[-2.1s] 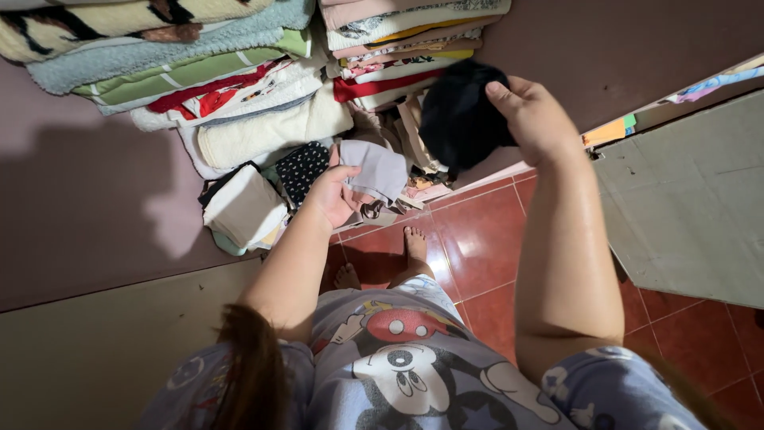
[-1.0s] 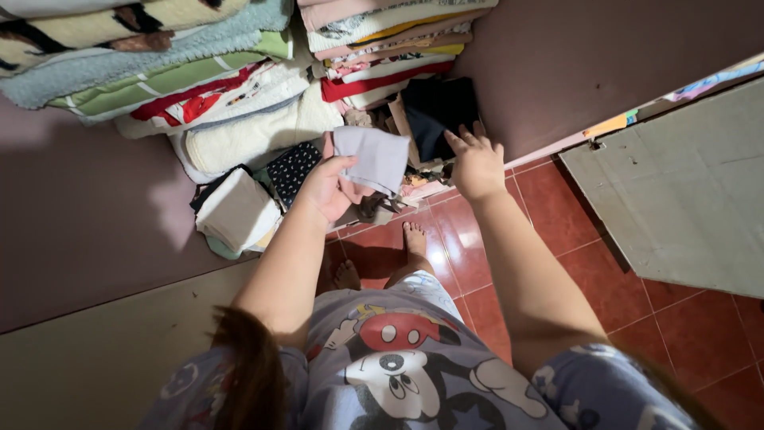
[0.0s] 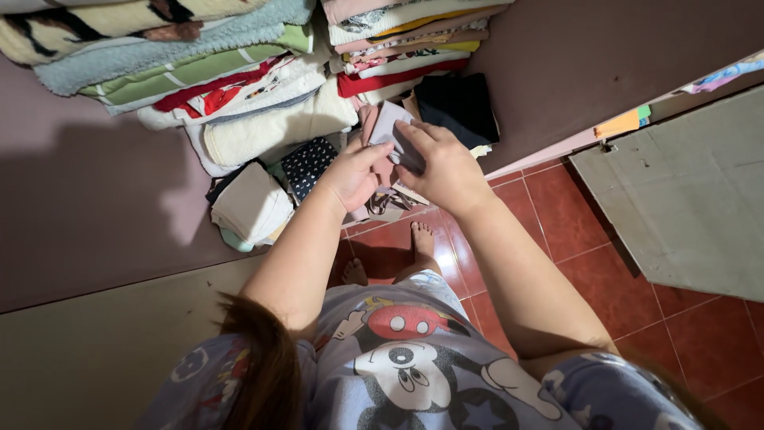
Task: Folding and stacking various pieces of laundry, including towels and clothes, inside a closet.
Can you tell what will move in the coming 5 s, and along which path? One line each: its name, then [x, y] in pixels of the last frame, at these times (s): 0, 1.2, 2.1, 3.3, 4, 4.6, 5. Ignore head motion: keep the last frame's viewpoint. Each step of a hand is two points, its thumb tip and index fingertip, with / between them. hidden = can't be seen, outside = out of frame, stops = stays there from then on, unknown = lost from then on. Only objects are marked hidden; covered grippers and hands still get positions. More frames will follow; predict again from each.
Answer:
lavender folded underwear: [395, 133] [397, 127] [423, 132] [457, 112] stops
dusty pink underwear: [370, 123] [378, 143] [389, 151] [391, 140] [380, 139] [389, 152] [385, 149]
left hand: [386, 153]/[393, 123] [379, 151]/[391, 124] [378, 147]/[384, 147] [358, 137]/[375, 122] [341, 121]/[381, 116] [354, 126]/[383, 115] [354, 140]/[381, 127]
right hand: [400, 171]/[402, 122] [412, 156]/[403, 142] [433, 139]/[422, 137] [421, 147]/[416, 135] [426, 165]/[415, 126] [428, 144]/[422, 137] [430, 136]/[429, 136]

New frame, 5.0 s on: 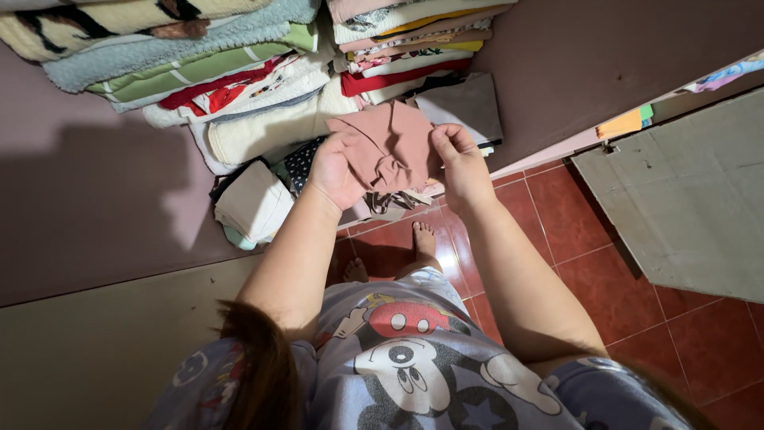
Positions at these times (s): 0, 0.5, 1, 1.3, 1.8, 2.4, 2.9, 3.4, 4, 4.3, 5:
dusty pink underwear: [389, 147] [392, 146] [390, 116] [420, 135] [413, 162] [452, 131] [448, 105] [455, 102] [466, 109] stops
left hand: [358, 138]/[385, 124] [375, 144]/[400, 134] [376, 137]/[394, 105] [382, 110]/[415, 96] [397, 136]/[400, 133] [422, 110]/[435, 102] [433, 121]/[412, 92] [420, 135]/[421, 121] [297, 223]/[289, 210] [287, 228]/[285, 216] [280, 224]/[279, 217]
right hand: [435, 134]/[434, 134] [425, 134]/[415, 138] [383, 168]/[386, 124] [394, 166]/[387, 165] [455, 143]/[432, 150] [489, 106]/[491, 92] [477, 119]/[471, 99] [470, 140]/[462, 115] [338, 203]/[332, 180] [321, 184]/[330, 164] [310, 167]/[316, 171]

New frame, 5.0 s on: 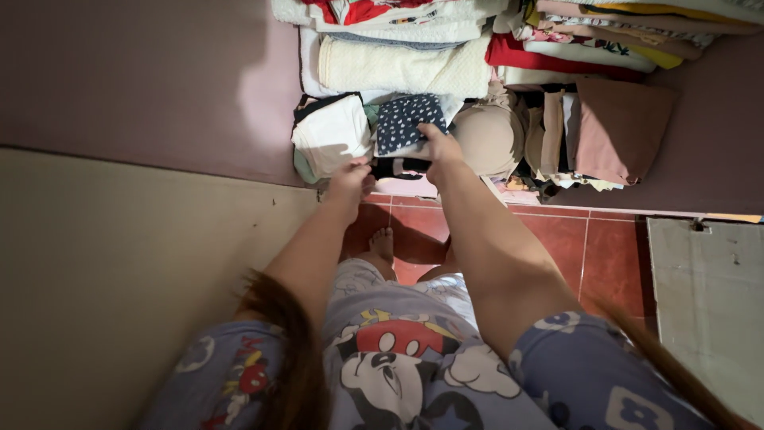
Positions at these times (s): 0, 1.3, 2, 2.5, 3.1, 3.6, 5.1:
navy polka-dot underwear: [409, 123] [536, 207] [668, 167] [639, 155] [701, 191] [701, 191] hidden
light grey folded underwear: hidden [592, 151] [512, 167] [525, 169] [564, 234] [549, 242] [735, 198]
white speckled underwear with black garment beneath: hidden [512, 175] [479, 209] [486, 210] [533, 160] [547, 172] [533, 205]
left hand: [367, 168]/[368, 161] [530, 204]/[539, 174] [465, 148]/[472, 139] [471, 149]/[475, 135] [515, 209]/[522, 192] [507, 177]/[525, 191] [505, 206]/[518, 190]
right hand: [422, 123]/[423, 130] [578, 221]/[584, 174] [690, 188]/[714, 168] [654, 184]/[650, 188] [568, 229]/[599, 186] [580, 233]/[591, 208] [559, 222]/[609, 176]

